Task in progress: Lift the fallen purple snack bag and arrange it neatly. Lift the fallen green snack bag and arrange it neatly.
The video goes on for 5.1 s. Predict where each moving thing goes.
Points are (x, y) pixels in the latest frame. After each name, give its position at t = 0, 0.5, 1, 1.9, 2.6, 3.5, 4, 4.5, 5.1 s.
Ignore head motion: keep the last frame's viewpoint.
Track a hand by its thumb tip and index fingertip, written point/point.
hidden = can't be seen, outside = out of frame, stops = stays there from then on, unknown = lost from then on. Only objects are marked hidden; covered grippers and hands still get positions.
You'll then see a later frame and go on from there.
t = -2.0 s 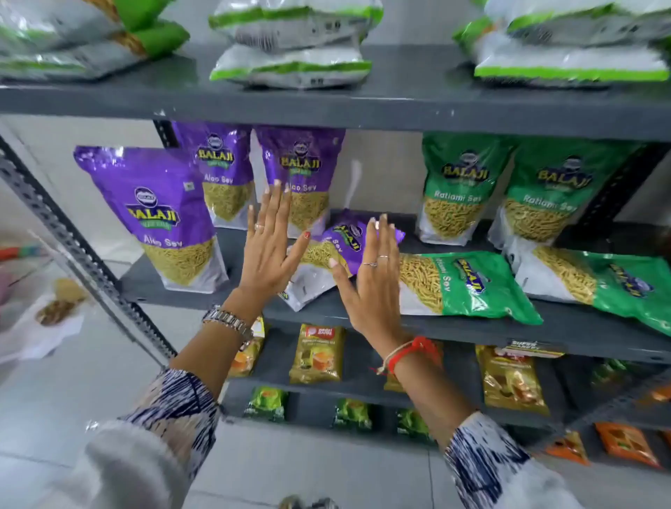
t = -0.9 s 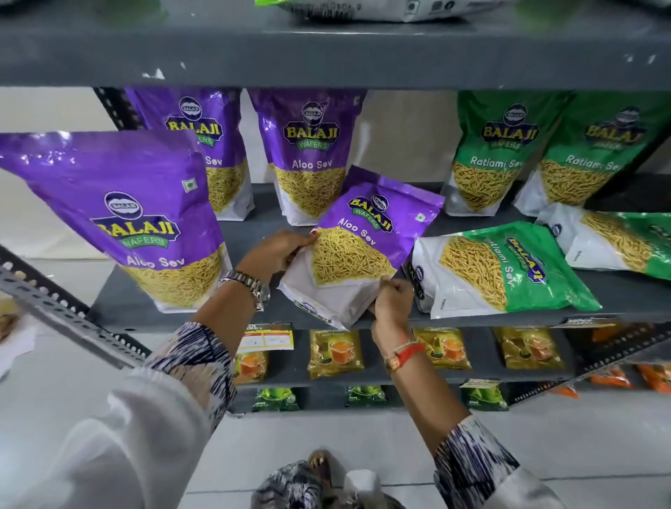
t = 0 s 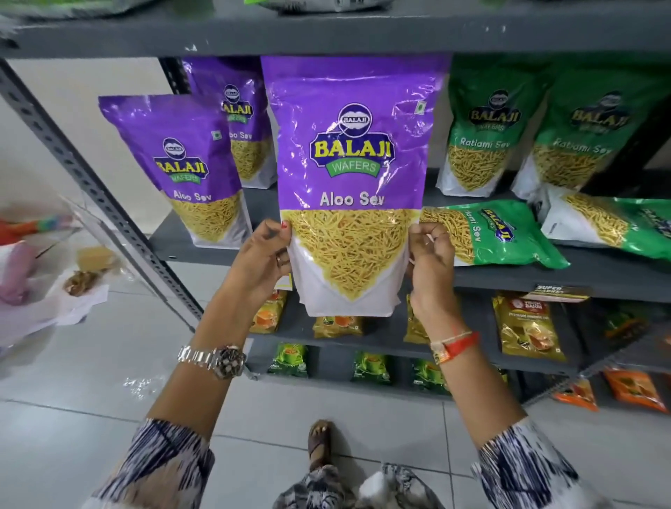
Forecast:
purple Aloo Sev snack bag: (351, 189) (320, 183) (307, 176) (297, 187) stops
green Ratlami Sev snack bag: (484, 235) (484, 235) (484, 235) (484, 235) (464, 236) (507, 200) (493, 172) (482, 181) (476, 175)
left hand: (291, 231)/(286, 237) (273, 216)/(271, 211) (268, 203)/(268, 194) (343, 205)/(339, 190) (447, 207)/(433, 209) (424, 217)/(436, 218) (427, 194)/(442, 191) (422, 201)/(428, 192) (590, 207)/(585, 202)
right hand: (413, 229)/(411, 232) (364, 208)/(361, 206) (345, 202)/(340, 197) (462, 237)/(477, 231) (477, 262)/(478, 260) (567, 218)/(563, 224) (546, 182)/(543, 186) (529, 193)/(525, 190) (603, 245)/(607, 245)

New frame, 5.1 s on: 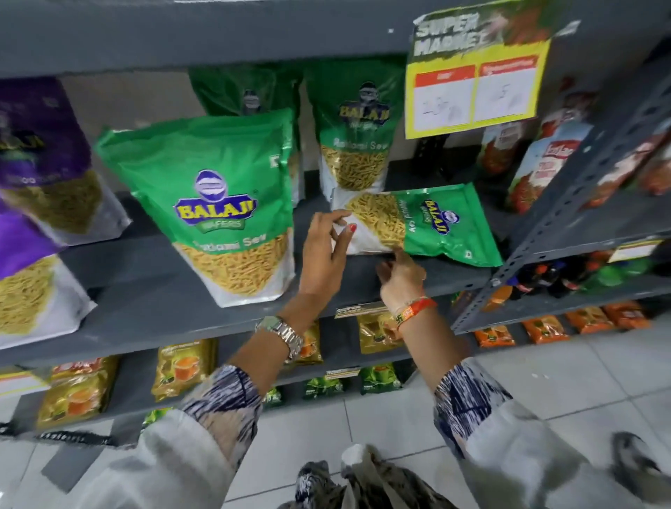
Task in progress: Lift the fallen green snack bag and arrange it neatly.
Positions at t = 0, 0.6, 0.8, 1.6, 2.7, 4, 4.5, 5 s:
green Ratlami Sev snack bag: (218, 213) (218, 213) (218, 213) (218, 213) (218, 213) (218, 213) (226, 211) (253, 210)
green Ratlami Sev snack bag: (414, 222) (422, 229) (416, 237) (399, 236) (404, 197) (418, 195) stops
left hand: (350, 225)/(349, 217) (399, 205)/(381, 208) (395, 207)/(380, 209) (322, 259)/(330, 254) (341, 220)/(346, 211) (300, 270)/(318, 281) (182, 239)/(194, 238) (216, 246)/(217, 244)
right hand: (392, 251)/(392, 253) (441, 257)/(433, 256) (449, 260)/(450, 269) (457, 264)/(451, 275) (448, 207)/(443, 201) (425, 268)/(421, 272) (285, 235)/(296, 224) (290, 231)/(303, 227)

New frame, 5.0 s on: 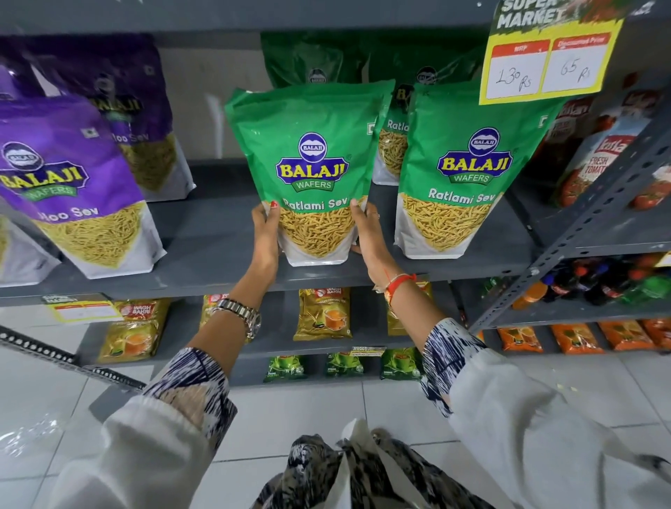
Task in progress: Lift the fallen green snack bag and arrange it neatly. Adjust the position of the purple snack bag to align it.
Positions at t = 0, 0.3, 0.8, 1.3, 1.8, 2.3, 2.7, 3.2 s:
purple Aloo Sev snack bag: (19, 252) (19, 252) (19, 252) (19, 252) (19, 252) (19, 252) outside outside
left hand: (277, 206)/(277, 206) (274, 208)/(276, 203) (169, 254)/(184, 249) (29, 221)/(48, 231) (41, 219)/(68, 216) outside outside outside
right hand: (347, 195)/(353, 199) (346, 198)/(350, 200) (286, 257)/(287, 258) (125, 199)/(148, 195) (123, 207)/(128, 204) (49, 272)/(67, 267) outside/(38, 225) outside/(22, 227)

